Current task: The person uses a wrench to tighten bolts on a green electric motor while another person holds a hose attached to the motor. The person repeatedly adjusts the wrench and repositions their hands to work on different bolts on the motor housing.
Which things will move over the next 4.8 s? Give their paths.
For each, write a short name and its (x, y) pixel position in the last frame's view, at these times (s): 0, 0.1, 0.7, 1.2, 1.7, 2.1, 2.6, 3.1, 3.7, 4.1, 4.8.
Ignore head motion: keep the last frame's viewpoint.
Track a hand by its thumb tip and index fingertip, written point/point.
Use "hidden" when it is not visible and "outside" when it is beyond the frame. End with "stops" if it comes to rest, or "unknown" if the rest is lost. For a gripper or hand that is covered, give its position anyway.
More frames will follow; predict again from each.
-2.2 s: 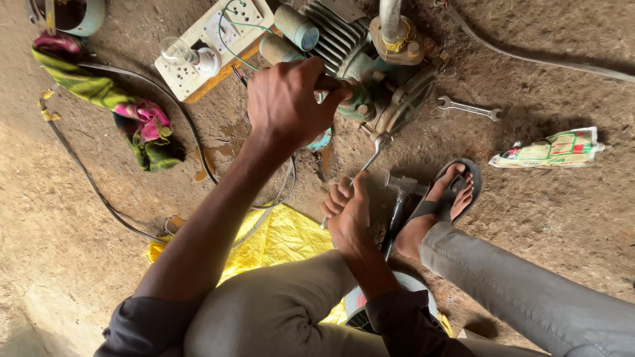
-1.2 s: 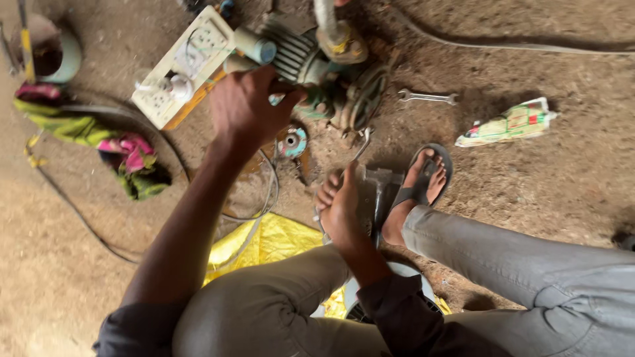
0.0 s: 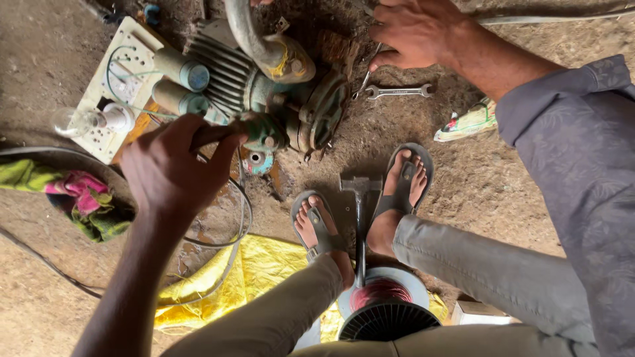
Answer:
long silver ring wrench: (381, 43) (381, 41) (384, 42) (390, 39) (395, 42) (394, 48) (397, 50) (436, 119) stops
short silver open-ended wrench: (400, 91) (400, 91) (400, 91) (400, 91) (400, 91) (400, 91) (400, 91) (400, 91) (392, 119) (381, 87) (358, 51)
left hand: (237, 126)/(215, 138) (236, 126)/(215, 136) (232, 128)/(213, 132) (230, 130)/(207, 135) (231, 131)/(207, 138) (228, 135)/(209, 141) (230, 134)/(213, 140) (233, 132)/(214, 141) (233, 138)/(215, 147) (235, 140)/(215, 152) (235, 140)/(211, 152)
right hand: (379, 70)/(393, 33) (378, 67)/(387, 29) (376, 69)/(395, 33) (390, 63)/(394, 51) (380, 71)/(389, 54) (392, 69)/(385, 48) (392, 75)/(385, 57) (417, 103)/(412, 78) (394, 122)/(391, 120) (383, 96)/(383, 101) (355, 63)/(354, 76)

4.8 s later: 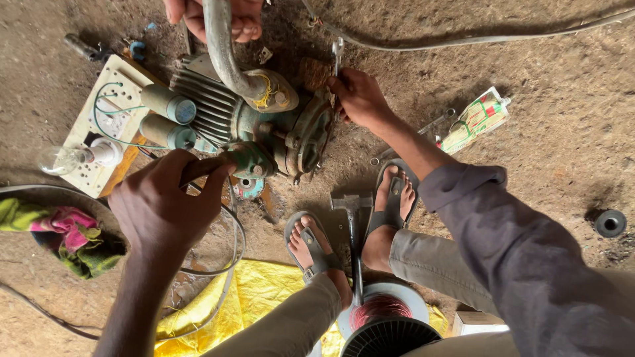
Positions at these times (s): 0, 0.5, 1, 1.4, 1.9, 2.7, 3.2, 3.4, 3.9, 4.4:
short silver open-ended wrench: (335, 73) (350, 81) (345, 92) (347, 100) (368, 104) (345, 94) (344, 89) hidden hidden hidden
left hand: (226, 163)/(204, 176) (226, 164)/(205, 177) (226, 167)/(211, 175) (224, 155)/(210, 164) (226, 157)/(206, 170) (229, 158)/(208, 168) (218, 156)/(196, 168) (232, 165)/(215, 173) (245, 204)/(226, 210) (271, 194)/(265, 185)
right hand: (334, 84)/(335, 96) (342, 81)/(353, 79) (347, 108)/(346, 87) (352, 102)/(354, 87) (372, 108)/(377, 104) (364, 94)/(360, 74) (360, 105)/(367, 94) (357, 101)/(364, 88) (357, 150)/(359, 133) (285, 110)/(271, 105)

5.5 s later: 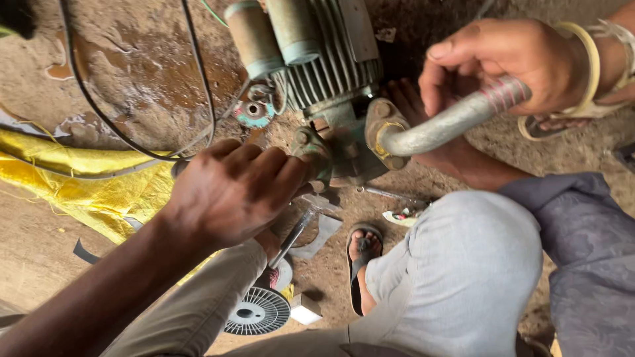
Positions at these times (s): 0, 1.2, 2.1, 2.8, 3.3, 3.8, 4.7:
short silver open-ended wrench: hidden hidden (441, 152) (449, 143) (385, 185) (344, 194) (366, 187)
left hand: (288, 175)/(292, 166) (305, 199)/(297, 196) (280, 146)/(256, 144) (305, 147)/(287, 118) (308, 142)/(294, 110) (308, 133)/(298, 100) (298, 138)/(266, 143)
right hand: (462, 113)/(431, 66) (433, 86)/(422, 122) (438, 167)/(442, 153) (455, 148)/(459, 140) (388, 193)/(392, 188) (341, 193)/(340, 193) (362, 193)/(356, 181)

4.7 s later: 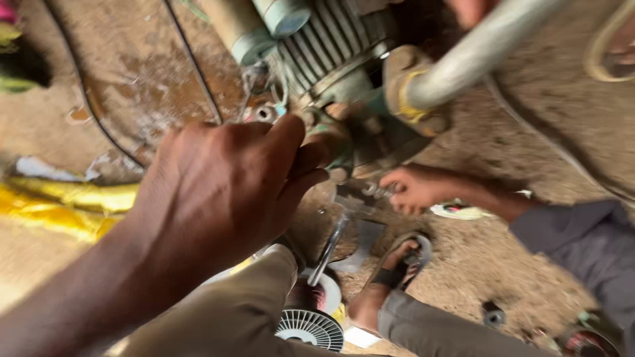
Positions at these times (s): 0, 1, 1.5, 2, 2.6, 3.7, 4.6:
short silver open-ended wrench: (391, 189) (342, 173) (331, 170) (330, 152) (333, 149) (315, 158) (314, 174)
left hand: (319, 148)/(280, 158) (283, 149)/(230, 140) (286, 142)/(240, 126) (286, 143)/(240, 137) (302, 153)/(256, 157) (308, 153)/(275, 164) (252, 107)/(244, 91)
right hand: (388, 197)/(379, 183) (343, 165)/(344, 166) (341, 157)/(337, 150) (341, 143)/(332, 146) (349, 146)/(334, 145) (340, 146)/(325, 157) (330, 177)/(324, 178)

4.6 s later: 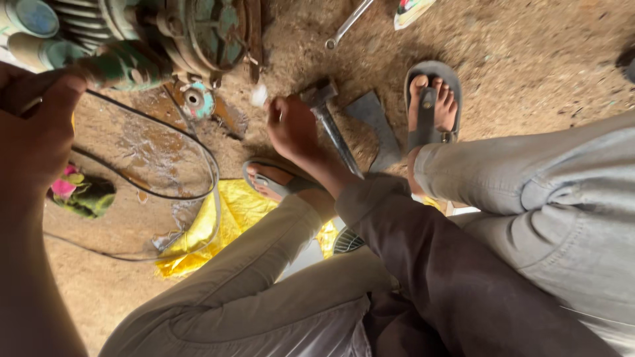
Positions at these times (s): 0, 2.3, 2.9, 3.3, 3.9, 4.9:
long silver ring wrench: (362, 8) hidden (270, 99) (270, 98) (272, 103) (261, 105)
short silver open-ended wrench: (270, 107) hidden (281, 156) stops
left hand: (67, 92)/(62, 90) (100, 45)/(71, 62) (78, 64)/(57, 98) (86, 58)/(62, 91) (84, 60)/(61, 90) (81, 53)/(67, 74)
right hand: (271, 95)/(272, 101) (275, 83)/(267, 115) (278, 71)/(276, 99) (278, 74)/(274, 100) (272, 95)/(268, 118) (270, 100)/(268, 129)

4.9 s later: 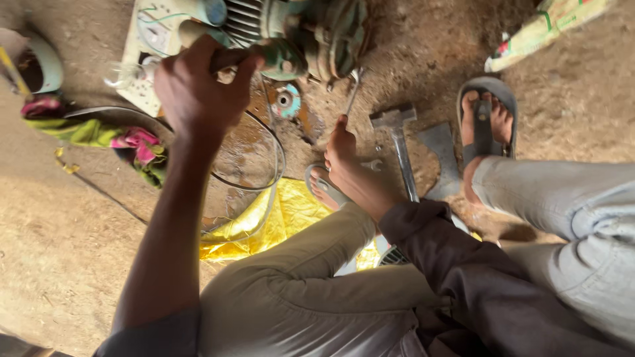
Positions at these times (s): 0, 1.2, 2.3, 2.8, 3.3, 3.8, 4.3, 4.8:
long silver ring wrench: (343, 121) (342, 123) (383, 30) (382, 32) (381, 31) (379, 28) (380, 41) (379, 40)
left hand: (248, 49)/(231, 61) (254, 51)/(226, 68) (257, 50)/(236, 59) (256, 45)/(240, 53) (260, 52)/(240, 60) (258, 51)/(240, 65) (263, 59)/(243, 71) (268, 64)/(244, 70)
right hand: (345, 119)/(336, 143) (345, 115)/(335, 139) (391, 33)/(390, 63) (387, 38)/(382, 69) (386, 32)/(383, 64) (379, 44)/(373, 72) (378, 44)/(370, 70) (380, 36)/(368, 55)

